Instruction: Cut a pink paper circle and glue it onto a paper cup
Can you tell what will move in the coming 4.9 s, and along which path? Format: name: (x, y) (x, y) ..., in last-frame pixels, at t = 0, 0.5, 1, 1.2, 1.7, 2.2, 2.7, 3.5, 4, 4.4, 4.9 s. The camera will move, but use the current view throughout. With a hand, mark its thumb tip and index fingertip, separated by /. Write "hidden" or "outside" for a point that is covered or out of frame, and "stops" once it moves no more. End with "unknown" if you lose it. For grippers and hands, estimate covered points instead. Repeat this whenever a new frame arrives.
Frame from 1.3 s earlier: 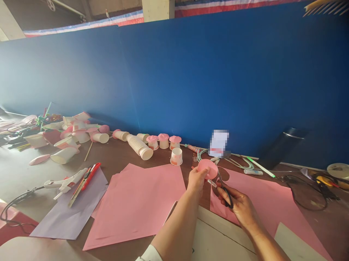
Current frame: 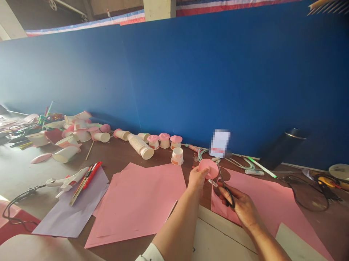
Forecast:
pink paper circle: (209, 169) (209, 169) (209, 170) (209, 169) (210, 170) (218, 175) (223, 180) (219, 177) (219, 177) (218, 176) (216, 174)
black-handled scissors: (223, 185) (223, 185) (223, 185) (224, 184) (224, 183) (239, 180) (237, 181) (234, 181) (233, 181) (235, 180) (237, 182)
left hand: (212, 167)/(209, 166) (212, 168)/(209, 169) (212, 168)/(209, 168) (212, 168)/(209, 166) (213, 170)/(210, 167) (222, 176)/(220, 174) (226, 179)/(222, 178) (223, 176)/(219, 173) (223, 176)/(222, 173) (221, 174)/(219, 173) (218, 172)/(217, 169)
right hand: (220, 187)/(217, 184) (220, 187)/(216, 184) (220, 188)/(217, 183) (221, 186)/(218, 182) (221, 186)/(218, 183) (231, 181)/(229, 174) (230, 183)/(227, 177) (228, 186)/(225, 178) (228, 186)/(224, 180) (229, 183)/(226, 178) (233, 183)/(227, 182)

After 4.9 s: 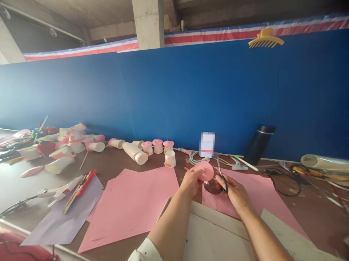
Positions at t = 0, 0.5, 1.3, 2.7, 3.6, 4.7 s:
right hand: (217, 176)/(214, 177) (214, 178)/(212, 180) (213, 179)/(211, 176) (217, 181)/(213, 177) (217, 183)/(212, 177) (216, 184)/(212, 179)

